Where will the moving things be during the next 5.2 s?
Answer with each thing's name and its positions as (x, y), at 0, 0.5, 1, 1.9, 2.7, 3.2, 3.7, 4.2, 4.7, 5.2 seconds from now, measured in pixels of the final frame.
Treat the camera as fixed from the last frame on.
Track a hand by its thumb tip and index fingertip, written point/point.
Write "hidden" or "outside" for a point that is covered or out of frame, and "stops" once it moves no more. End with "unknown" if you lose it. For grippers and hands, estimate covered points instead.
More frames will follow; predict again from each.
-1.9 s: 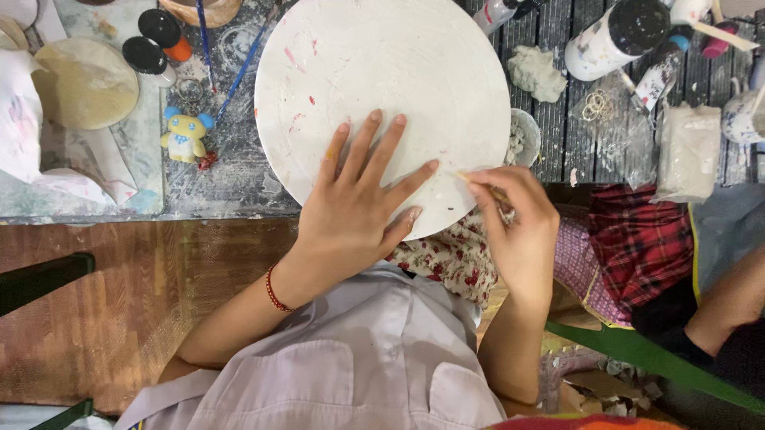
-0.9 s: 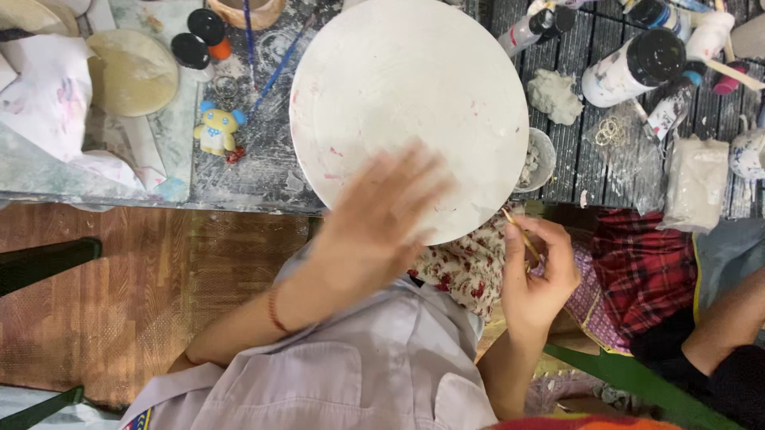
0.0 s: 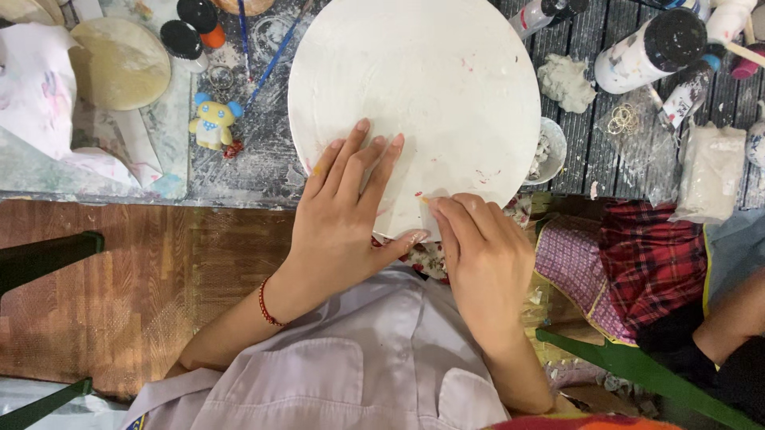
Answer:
thin yellow sculpting tool: (427, 201) (426, 195) (425, 206) (538, 224) (523, 205) (523, 229) (554, 205) (559, 179) (557, 196) (572, 205)
small white cup of clay chunks: (545, 150) (545, 150) (545, 150) (545, 150) (545, 150) (545, 150) (545, 150) (545, 150) (549, 167) (570, 170)
left hand: (421, 231)/(396, 138) (423, 231)/(391, 140) (429, 232)/(394, 142) (481, 299)/(508, 279) (430, 231)/(417, 160) (450, 247)/(469, 200) (466, 249)/(499, 210) (495, 215)/(531, 172) (495, 224)/(543, 187) (536, 206)/(556, 134)
right hand: (438, 214)/(440, 203) (438, 208)/(441, 200) (436, 212)/(441, 207) (541, 233)/(548, 227) (522, 219)/(528, 207) (518, 226)/(523, 211) (542, 196)/(559, 185) (557, 174)/(554, 164) (558, 183)/(558, 174) (562, 196)/(557, 184)

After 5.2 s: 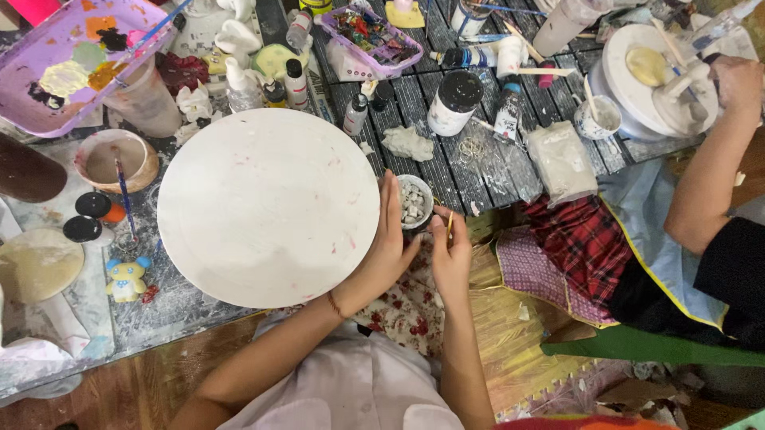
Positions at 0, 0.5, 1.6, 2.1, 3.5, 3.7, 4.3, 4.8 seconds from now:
thin yellow sculpting tool: (451, 222) (455, 224) (452, 212) (449, 210) (421, 197) (424, 193) (438, 198) (440, 204)
left hand: (417, 237)/(389, 180) (414, 230)/(402, 174) (409, 210)/(414, 195) (408, 207)/(409, 197) (408, 199)/(414, 195) (407, 200)/(413, 196) (407, 207)/(407, 188) (408, 215)/(409, 181)
right hand: (437, 219)/(433, 210) (427, 219)/(433, 212) (429, 204)/(428, 203) (423, 199)/(426, 200) (414, 198)/(420, 204) (417, 194)/(424, 202) (424, 199)/(425, 181) (418, 205)/(422, 190)

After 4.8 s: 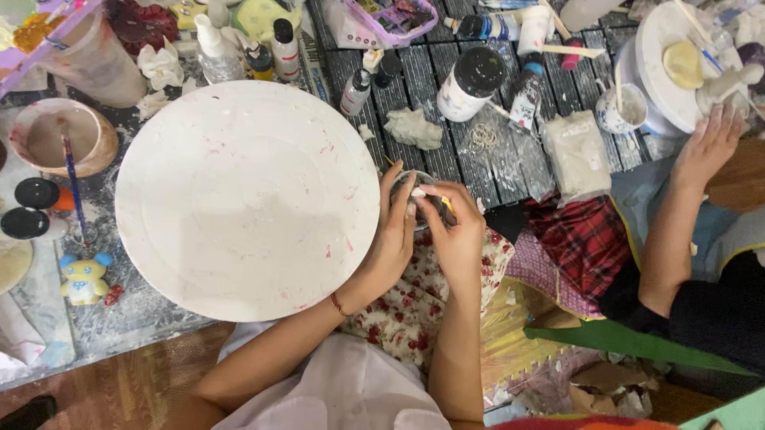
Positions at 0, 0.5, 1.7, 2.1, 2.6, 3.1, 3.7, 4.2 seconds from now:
thin yellow sculpting tool: (447, 203) (468, 166) hidden (410, 156) stops
small white cup of clay chunks: (417, 199) (410, 195) (375, 181) (222, 186) (189, 202) (182, 202) (241, 234) (284, 235)
clear plastic spray bottle: (221, 62) (221, 62) (221, 62) (221, 62) (221, 62) (225, 66) (410, 155) (408, 272)
white spray nozzle cap: (208, 33) (208, 33) (208, 33) (208, 33) (208, 33) (214, 39) (436, 86) (397, 227)
left hand: (409, 211)/(412, 174) (426, 214)/(402, 159) (401, 218)/(373, 148) (254, 223)/(179, 144) (230, 244)/(119, 164) (231, 244)/(115, 166) (270, 279)/(204, 192) (302, 275)/(240, 196)
right hand: (421, 200)/(427, 184) (459, 170)/(451, 162) (399, 114)/(389, 124) (264, 167)/(243, 143) (188, 143)/(181, 116) (151, 68)/outside (393, 133)/(404, 84) (383, 287)/(372, 211)

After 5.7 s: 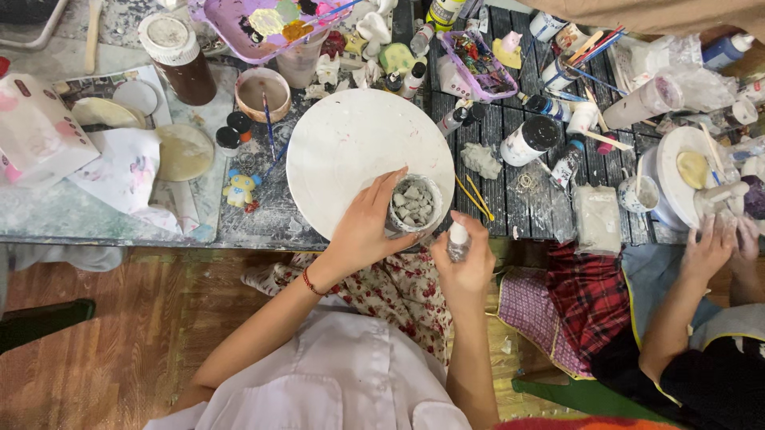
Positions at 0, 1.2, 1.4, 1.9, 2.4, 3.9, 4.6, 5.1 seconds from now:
clear plastic spray bottle: (458, 245) (448, 242) (440, 243) (434, 245) (435, 245) (443, 256) (450, 253) (459, 239)
white spray nozzle cap: (458, 232) (447, 229) (439, 231) (432, 230) (434, 232) (441, 243) (448, 242) (459, 224)
left hand: (414, 237)/(402, 166) (415, 236)/(402, 166) (413, 236)/(403, 166) (413, 238)/(401, 168) (413, 239)/(401, 168) (405, 247)/(418, 179) (407, 244)/(412, 173) (412, 241)/(402, 170)
right hand: (441, 234)/(459, 212) (430, 230)/(448, 210) (425, 233)/(436, 214) (420, 234)/(429, 211) (421, 232)/(432, 214) (431, 243)/(442, 225) (432, 241)/(449, 221) (440, 233)/(464, 206)

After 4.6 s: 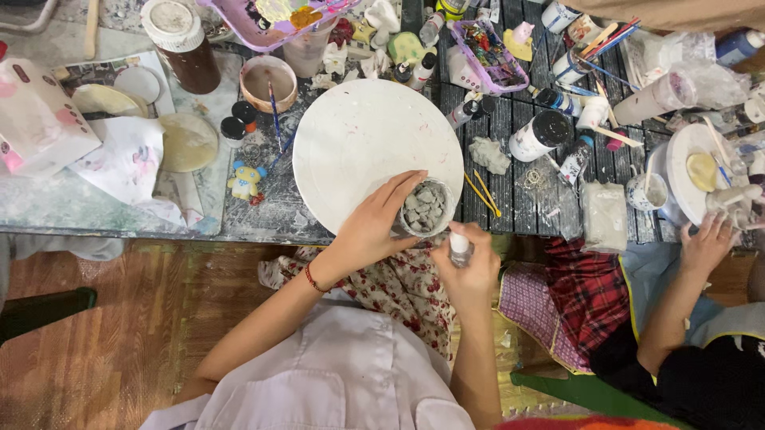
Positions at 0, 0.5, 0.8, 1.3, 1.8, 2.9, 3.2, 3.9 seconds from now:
small white cup of clay chunks: (424, 207) (424, 202) (423, 200) (442, 129) stops
clear plastic spray bottle: (460, 252) (470, 238) (471, 241) (446, 281) (461, 265) (468, 239) (472, 226) (481, 160)
white spray nozzle cap: (459, 241) (471, 223) (482, 217) (454, 241) (460, 241) (452, 208) (447, 183) (425, 116)
left hand: (416, 242)/(424, 170) (422, 239)/(413, 167) (424, 240)/(414, 164) (454, 261)/(486, 229) (457, 264)/(473, 248) (484, 224)/(452, 210) (485, 186)/(444, 182) (452, 113)/(430, 114)
right hand: (442, 239)/(460, 220) (450, 231)/(476, 204) (453, 246)/(492, 219) (456, 279)/(431, 255) (442, 270)/(460, 237) (449, 240)/(479, 213) (452, 224)/(486, 201) (463, 166)/(491, 141)

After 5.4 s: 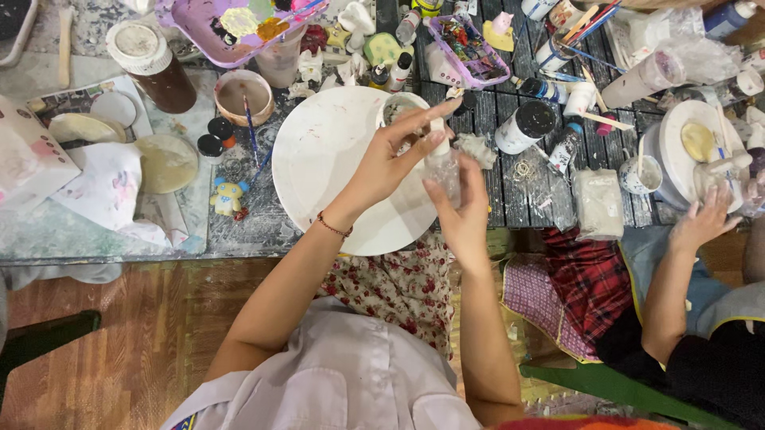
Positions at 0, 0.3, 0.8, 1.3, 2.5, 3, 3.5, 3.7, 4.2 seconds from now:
clear plastic spray bottle: (442, 177) (445, 211) (446, 254) (445, 272) (448, 253) (463, 204) (441, 232) stops
white spray nozzle cap: (439, 135) (448, 173) (451, 201) (442, 225) (447, 214) (482, 197) (469, 218) stops
left hand: (440, 140)/(452, 105) (470, 191)/(486, 132) (463, 219)/(483, 191) (468, 241)/(478, 239) (443, 226)/(439, 217) (360, 202)/(372, 174) (328, 186)/(370, 155) (255, 188)/(306, 144) (227, 210)/(241, 180)
right hand: (428, 182)/(447, 156) (436, 211)/(450, 175) (447, 239)/(431, 216) (430, 259)/(419, 239) (450, 247)/(436, 228) (453, 200)/(472, 179) (365, 271)/(380, 222) (317, 312)/(309, 252) (344, 199)/(355, 154)

